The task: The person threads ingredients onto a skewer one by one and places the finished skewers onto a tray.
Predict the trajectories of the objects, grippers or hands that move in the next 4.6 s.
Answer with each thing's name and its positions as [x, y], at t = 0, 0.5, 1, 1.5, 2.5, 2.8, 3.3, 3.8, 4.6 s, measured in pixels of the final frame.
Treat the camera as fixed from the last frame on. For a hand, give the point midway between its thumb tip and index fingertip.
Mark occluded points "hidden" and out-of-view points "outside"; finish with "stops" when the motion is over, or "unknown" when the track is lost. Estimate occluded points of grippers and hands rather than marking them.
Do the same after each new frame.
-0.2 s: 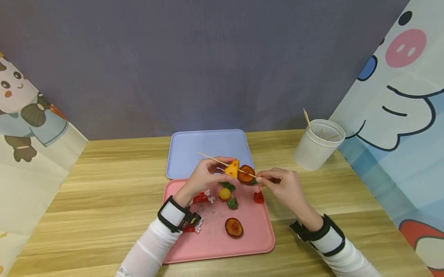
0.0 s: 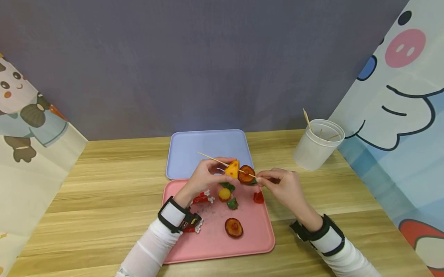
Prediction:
bamboo skewer: [230, 165] [230, 166] [234, 163] [248, 161] [268, 161] [267, 161] [265, 161] stops
brown toy mushroom: [246, 174] [248, 174] [252, 172] [264, 171] [281, 171] [281, 170] [280, 170] [279, 171] [276, 172]
yellow triangular toy food: [232, 169] [234, 170] [239, 168] [251, 166] [269, 164] [269, 163] [268, 164] stops
green toy pepper piece: [232, 204] [232, 204] [232, 204] [232, 204] [232, 204] [234, 203] [234, 202] [236, 203] [233, 184]
left hand: [235, 171] [236, 170] [236, 172] [237, 190] [238, 206] [237, 208] [237, 208] [236, 208] [236, 190]
right hand: [259, 179] [260, 180] [265, 177] [278, 177] [295, 177] [296, 177] [295, 177] stops

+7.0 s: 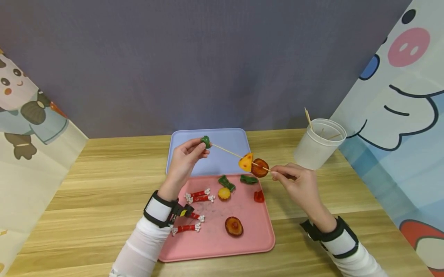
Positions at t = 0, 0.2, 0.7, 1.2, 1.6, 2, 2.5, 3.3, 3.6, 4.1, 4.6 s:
bamboo skewer: [241, 158] [242, 158] [242, 159] [241, 160] [240, 162] [240, 163] [241, 165] [242, 165] [241, 165] [248, 159] [263, 156]
brown toy mushroom: [259, 168] [260, 168] [259, 169] [258, 170] [259, 171] [259, 172] [259, 174] [259, 174] [258, 173] [265, 169] [278, 168]
yellow triangular toy food: [246, 162] [247, 162] [246, 164] [245, 165] [245, 166] [245, 167] [245, 169] [245, 168] [244, 168] [252, 163] [265, 160]
green toy pepper piece: [206, 142] [208, 142] [210, 144] [215, 146] [221, 151] [225, 155] [225, 157] [238, 159] [236, 160] [243, 156] [256, 154]
left hand: [206, 143] [207, 143] [209, 145] [213, 146] [220, 152] [225, 156] [225, 159] [237, 161] [236, 161] [240, 167] [256, 180]
right hand: [275, 173] [275, 174] [274, 175] [274, 175] [274, 176] [274, 177] [274, 178] [274, 178] [273, 178] [280, 175] [292, 174]

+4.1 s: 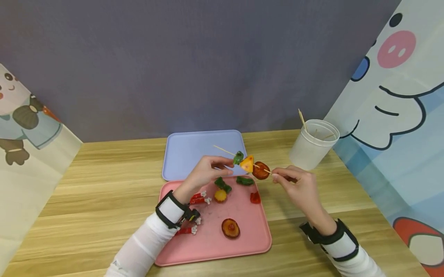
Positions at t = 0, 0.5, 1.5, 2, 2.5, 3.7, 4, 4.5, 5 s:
bamboo skewer: [243, 160] [258, 157] [269, 156] [269, 157] [269, 157] [254, 152] [248, 153] [233, 152] [224, 153]
brown toy mushroom: [261, 170] [273, 168] [282, 167] [282, 167] [281, 167] [267, 162] [261, 163] [249, 162] [241, 162]
yellow triangular toy food: [248, 164] [260, 161] [271, 159] [271, 159] [270, 160] [256, 155] [250, 156] [236, 156] [228, 156]
green toy pepper piece: [239, 158] [252, 155] [262, 153] [262, 153] [262, 153] [247, 150] [241, 150] [227, 150] [219, 151]
red toy pepper piece: [255, 199] [255, 199] [255, 199] [255, 200] [255, 201] [236, 176] [228, 167] [214, 157] [195, 147]
left hand: [236, 168] [252, 181] [261, 201] [258, 201] [256, 201] [240, 178] [230, 170] [215, 158] [197, 146]
right hand: [276, 176] [287, 174] [297, 172] [297, 173] [296, 173] [281, 167] [276, 167] [263, 166] [255, 165]

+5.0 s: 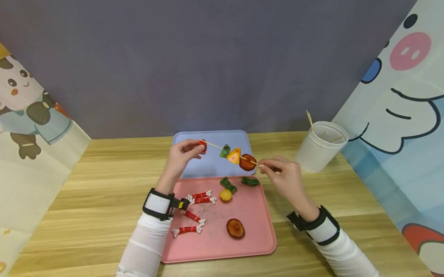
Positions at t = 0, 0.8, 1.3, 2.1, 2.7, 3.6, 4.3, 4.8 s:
bamboo skewer: [231, 153] [229, 153] [229, 153] [229, 155] [229, 157] [228, 160] [231, 158] [240, 147]
yellow triangular toy food: [234, 156] [233, 156] [233, 157] [235, 159] [233, 161] [231, 163] [232, 161] [240, 148]
green toy pepper piece: [225, 151] [224, 151] [224, 152] [225, 154] [223, 156] [222, 159] [225, 154] [235, 142]
red toy pepper piece: [203, 146] [194, 141] [196, 141] [200, 143] [210, 148] [217, 153] [220, 148] [232, 138]
left hand: [204, 145] [195, 141] [197, 141] [202, 144] [211, 150] [218, 155] [219, 151] [203, 149]
right hand: [262, 166] [262, 166] [262, 166] [261, 168] [259, 169] [257, 172] [255, 176] [255, 166]

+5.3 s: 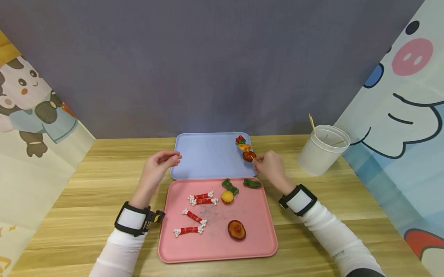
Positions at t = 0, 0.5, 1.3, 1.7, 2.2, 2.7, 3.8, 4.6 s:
brown toy mushroom: [249, 156] [247, 156] [240, 159] stops
left hand: [178, 155] [155, 159] [155, 157] [155, 158] [156, 158] [169, 156] [187, 150] [192, 149]
right hand: [255, 162] [254, 162] [244, 168] [243, 168] [242, 168] [253, 154] [333, 143] [343, 140]

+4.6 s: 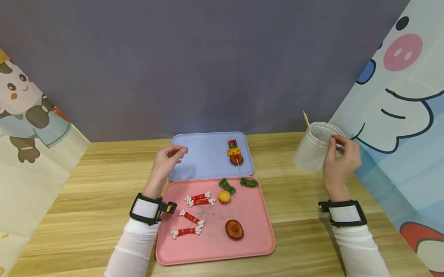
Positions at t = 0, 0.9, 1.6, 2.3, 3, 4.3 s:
bamboo skewer: [329, 140] [335, 139] [340, 141] [330, 149] [261, 156] [246, 140]
left hand: [187, 149] [190, 147] [195, 145] [203, 145] [224, 146] [239, 159]
right hand: [338, 137] [350, 132] [374, 138] [359, 144] [288, 142] [268, 142]

